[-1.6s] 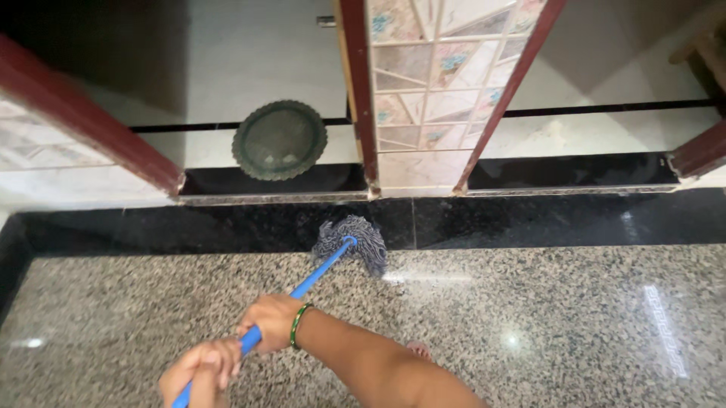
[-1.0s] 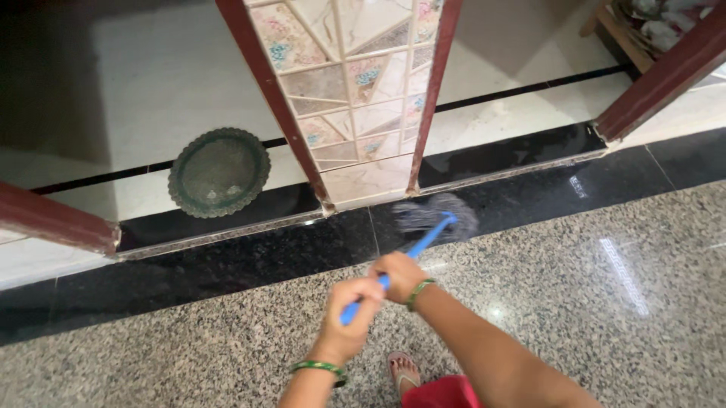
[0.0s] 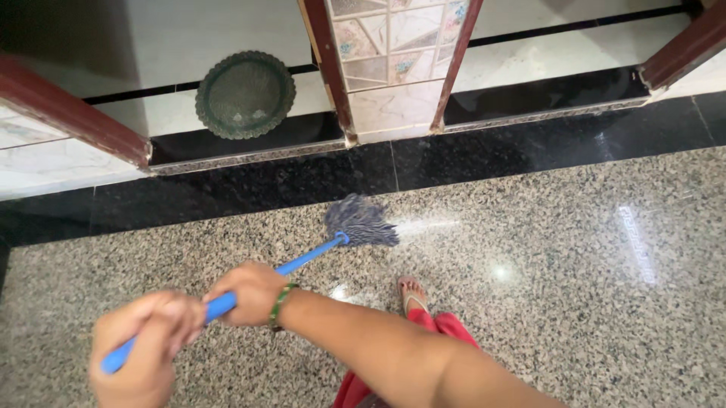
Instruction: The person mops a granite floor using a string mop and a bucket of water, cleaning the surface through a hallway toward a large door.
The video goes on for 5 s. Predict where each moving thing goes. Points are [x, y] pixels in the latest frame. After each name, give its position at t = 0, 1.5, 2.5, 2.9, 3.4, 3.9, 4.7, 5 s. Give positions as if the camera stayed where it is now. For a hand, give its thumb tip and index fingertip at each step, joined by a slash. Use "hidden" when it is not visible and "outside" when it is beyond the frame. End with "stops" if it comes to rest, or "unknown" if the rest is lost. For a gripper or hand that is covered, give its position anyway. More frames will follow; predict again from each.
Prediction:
blue-handled string mop: [311, 256] [392, 257] [390, 163] [543, 88] [576, 129] [449, 289] [537, 332] [656, 273]
left hand: [173, 311]/[175, 341] [308, 273]/[313, 300] [326, 206]/[331, 230] [523, 100]/[519, 109] [555, 149]/[551, 154] [412, 343]/[419, 358] outside [641, 301]/[638, 321]
right hand: [216, 315]/[208, 310] [312, 274]/[320, 270] [324, 230]/[329, 224] [471, 129]/[476, 134] [500, 157]/[512, 171] [366, 337]/[374, 324] [445, 396]/[447, 390] [551, 302]/[547, 296]

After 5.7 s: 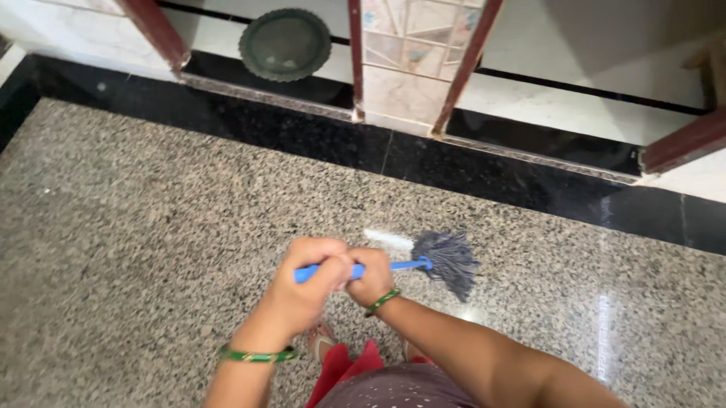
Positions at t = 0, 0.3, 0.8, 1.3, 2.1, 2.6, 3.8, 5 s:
blue-handled string mop: [404, 265] [276, 278] [260, 253] [437, 222] [474, 187] [470, 200] [480, 174] [503, 157]
left hand: [346, 265]/[344, 279] [209, 298]/[207, 321] [243, 288]/[238, 299] [469, 273]/[464, 279] [541, 194]/[522, 207] [497, 191]/[481, 206] [518, 262]/[507, 253] [571, 230]/[564, 222]
right hand: [337, 268]/[345, 269] [206, 305]/[215, 303] [216, 314]/[205, 300] [396, 263]/[395, 255] [710, 149]/[714, 111] [723, 155]/outside [454, 244]/[450, 229] [630, 258]/[640, 263]

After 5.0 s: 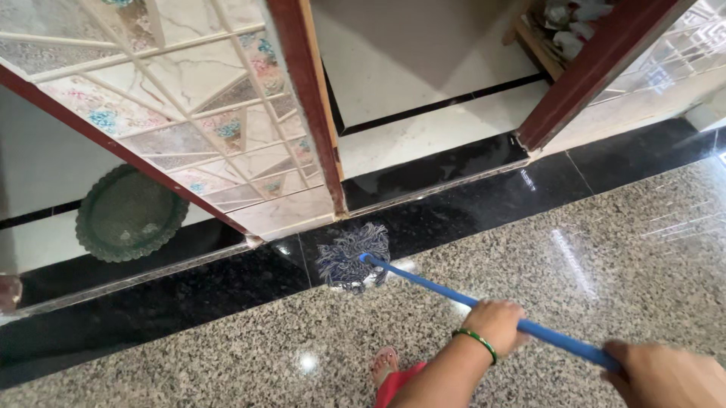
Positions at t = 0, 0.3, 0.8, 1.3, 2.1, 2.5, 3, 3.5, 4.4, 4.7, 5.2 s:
blue-handled string mop: [425, 283] [359, 257] [254, 354] [406, 355] [448, 359] outside outside outside outside outside outside
left hand: [529, 339]/[517, 327] [436, 277]/[427, 272] [330, 355]/[324, 345] [483, 336]/[468, 326] [520, 328]/[508, 325] outside outside outside [478, 392]/[458, 396] outside outside
right hand: [603, 378]/[612, 369] [491, 285]/[489, 270] [372, 373]/[369, 359] [568, 356]/[558, 347] [647, 375]/[600, 341] outside outside outside outside outside outside

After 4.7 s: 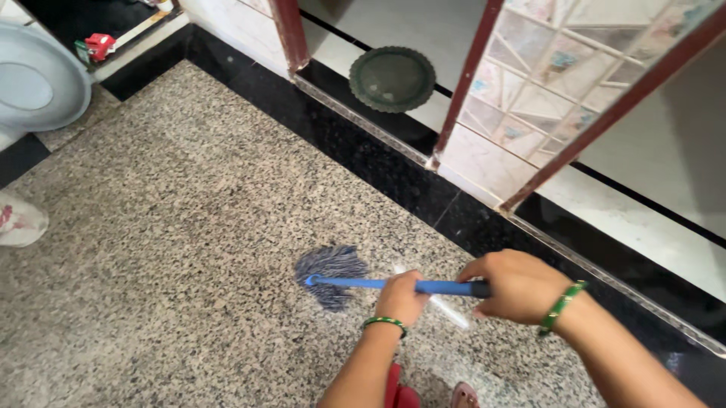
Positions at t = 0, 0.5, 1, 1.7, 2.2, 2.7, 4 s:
blue-handled string mop: [358, 282] [252, 316] [347, 294] [565, 275] [428, 198] [313, 211] [414, 152]
left hand: [431, 293]/[422, 289] [313, 334]/[306, 321] [413, 311]/[395, 289] [661, 335]/[628, 320] [470, 245]/[464, 239] [358, 252]/[346, 248] [422, 186]/[431, 199]
right hand: [479, 317]/[461, 283] [341, 343]/[324, 325] [489, 303]/[456, 295] outside [526, 258]/[521, 234] [395, 266]/[381, 246] [418, 169]/[433, 183]

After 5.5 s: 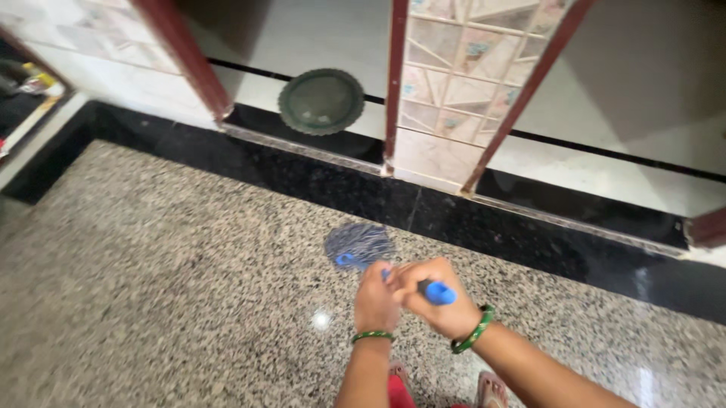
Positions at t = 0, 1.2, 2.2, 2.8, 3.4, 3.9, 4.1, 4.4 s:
blue-handled string mop: [357, 262] [672, 363] [323, 403] outside [504, 404] [499, 394] outside outside
left hand: [397, 281]/[389, 269] [697, 365]/[684, 357] [360, 388]/[360, 377] outside [564, 366]/[552, 358] [529, 378]/[519, 352] [436, 381]/[420, 369] outside
right hand: [399, 298]/[415, 300] outside outside outside outside outside outside outside

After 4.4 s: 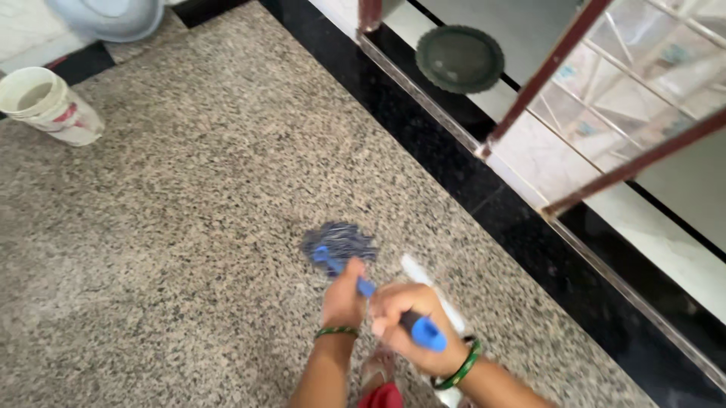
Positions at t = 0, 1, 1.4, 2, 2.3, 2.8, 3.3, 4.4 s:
blue-handled string mop: [338, 266] [476, 317] [678, 400] [473, 364] [325, 380] outside outside outside
left hand: [359, 264]/[364, 281] [496, 323]/[501, 314] outside [498, 369]/[495, 366] [355, 376]/[351, 373] outside/[404, 406] outside outside/[381, 395]
right hand: [378, 326]/[395, 324] [615, 396]/outside outside outside outside outside outside outside

